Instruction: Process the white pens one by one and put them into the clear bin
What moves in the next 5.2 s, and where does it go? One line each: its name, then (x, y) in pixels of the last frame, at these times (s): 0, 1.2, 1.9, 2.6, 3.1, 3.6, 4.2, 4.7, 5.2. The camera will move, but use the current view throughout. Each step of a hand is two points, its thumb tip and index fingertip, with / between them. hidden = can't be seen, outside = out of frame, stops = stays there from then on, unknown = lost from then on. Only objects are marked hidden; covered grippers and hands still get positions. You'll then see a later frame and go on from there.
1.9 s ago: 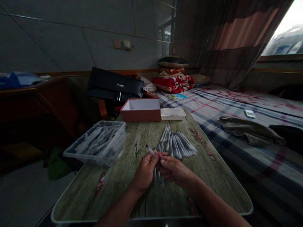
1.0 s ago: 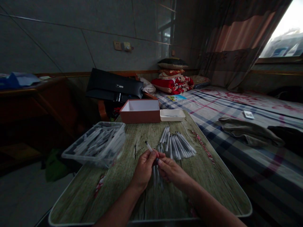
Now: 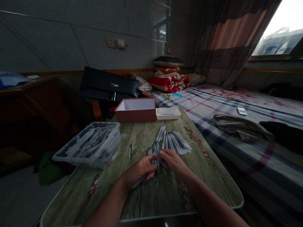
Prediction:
white pen: (143, 178) (144, 151) (144, 151) (145, 151) (139, 149) (135, 150) (141, 150) (142, 156) (148, 160)
left hand: (157, 165)/(160, 162) (147, 150)/(149, 150) (147, 150)/(149, 150) (147, 150)/(148, 150) (142, 147)/(144, 149) (136, 146)/(139, 147) (143, 155)/(145, 148) (147, 157)/(149, 152) (151, 159)/(151, 157)
right hand: (159, 151)/(162, 161) (158, 152)/(161, 157) (159, 150)/(160, 159) (160, 151)/(159, 155) (161, 162)/(161, 157) (155, 172)/(158, 172) (155, 169)/(158, 169) (163, 164)/(161, 156) (158, 163)/(149, 161)

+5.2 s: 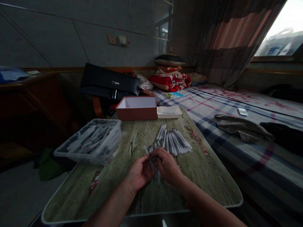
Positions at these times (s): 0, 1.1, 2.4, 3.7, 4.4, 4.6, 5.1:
white pen: (149, 158) (105, 142) hidden hidden hidden hidden hidden
white pen: hidden hidden (151, 157) (154, 147) (152, 145) stops
left hand: (151, 157)/(152, 155) (112, 143)/(115, 137) (147, 156)/(147, 158) (158, 148)/(157, 148) (155, 143)/(155, 146) stops
right hand: (159, 161)/(150, 159) (167, 152)/(163, 150) (170, 148)/(169, 143) (157, 158)/(153, 157) (157, 154)/(151, 150) (157, 152)/(151, 148) (159, 153)/(159, 156)

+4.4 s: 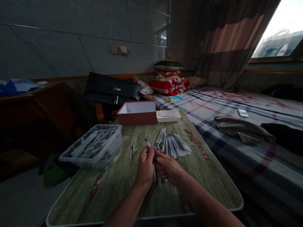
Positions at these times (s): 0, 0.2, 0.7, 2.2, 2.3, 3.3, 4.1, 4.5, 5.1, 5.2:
white pen: (151, 149) (152, 149) (152, 148) (150, 154) (152, 150) (146, 153) (146, 153) (146, 153) (140, 152) (143, 154)
left hand: (154, 147)/(154, 149) (155, 147)/(155, 150) (155, 146)/(156, 149) (154, 157)/(155, 152) (155, 157)/(155, 150) (149, 151)/(150, 151) (148, 151)/(149, 152) (148, 151)/(150, 152) (139, 149)/(142, 152) (142, 150)/(144, 152)
right hand: (156, 157)/(151, 153) (156, 156)/(151, 151) (157, 156)/(158, 159) (163, 146)/(167, 157) (164, 145)/(168, 156) (160, 152)/(161, 154) (160, 152)/(161, 155) (160, 153)/(160, 155) (159, 160)/(158, 160) (156, 160)/(157, 164)

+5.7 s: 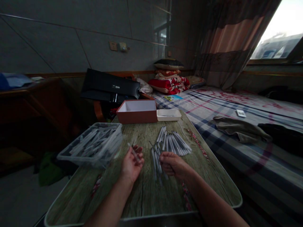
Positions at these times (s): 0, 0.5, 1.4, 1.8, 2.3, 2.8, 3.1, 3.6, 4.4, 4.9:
white pen: (134, 153) (145, 158) (149, 159) (130, 143) (98, 122) hidden hidden hidden hidden hidden
white pen: hidden hidden hidden hidden hidden (153, 162) (153, 162) (151, 158) (153, 152) (151, 152)
left hand: (135, 148)/(138, 147) (149, 155)/(149, 154) (151, 156)/(152, 153) (136, 146)/(136, 144) (102, 130)/(104, 126) (104, 125)/(108, 122) (142, 154)/(145, 152) (152, 157)/(150, 157) (153, 151)/(153, 149) (153, 152)/(159, 154)
right hand: (160, 160)/(163, 163) (164, 163)/(163, 154) (161, 162)/(155, 149) (165, 161)/(159, 151) (164, 162)/(157, 155) (166, 158)/(162, 149) (171, 149)/(171, 142) (172, 151)/(170, 144) (159, 154)/(156, 158) (155, 159)/(152, 164)

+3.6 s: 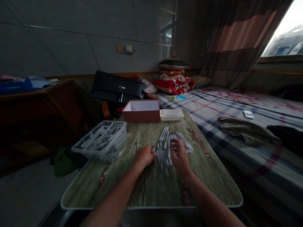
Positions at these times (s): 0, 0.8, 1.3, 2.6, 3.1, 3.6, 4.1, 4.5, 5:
white pen: (153, 155) (154, 149) (153, 149) (151, 148) (151, 149) (147, 147) (147, 166) (149, 151) (148, 150)
left hand: (154, 155)/(152, 155) (155, 148)/(155, 146) (155, 149)/(161, 152) (154, 149)/(156, 153) (155, 150)/(157, 150) (149, 146)/(151, 146) (157, 155)/(158, 154) (155, 151)/(157, 150) (152, 149)/(154, 150)
right hand: (173, 149)/(171, 142) (161, 151)/(158, 155) (157, 156)/(154, 160) (155, 153)/(156, 161) (156, 154)/(154, 161) (160, 150)/(160, 155) (163, 146)/(167, 156) (164, 146)/(167, 156) (162, 149)/(163, 152)

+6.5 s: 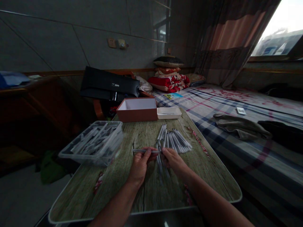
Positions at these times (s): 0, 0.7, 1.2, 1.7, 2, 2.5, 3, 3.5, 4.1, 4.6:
white pen: (147, 151) (147, 151) (144, 150) (133, 153) (149, 151) (150, 155) (150, 157) (120, 129) (105, 128) hidden
left hand: (151, 149)/(153, 150) (151, 149)/(153, 150) (147, 148)/(149, 150) (136, 150)/(136, 147) (151, 151)/(151, 151) (155, 154)/(156, 151) (153, 154)/(154, 152) (123, 133)/(126, 135) (105, 129)/(108, 127) (109, 134)/(114, 130)
right hand: (161, 148)/(163, 156) (162, 148)/(161, 154) (163, 155)/(162, 152) (165, 164)/(170, 164) (155, 162)/(159, 163) (165, 152)/(162, 149) (164, 156)/(159, 146) (166, 154)/(161, 149) (167, 157)/(160, 151) (168, 155)/(162, 150)

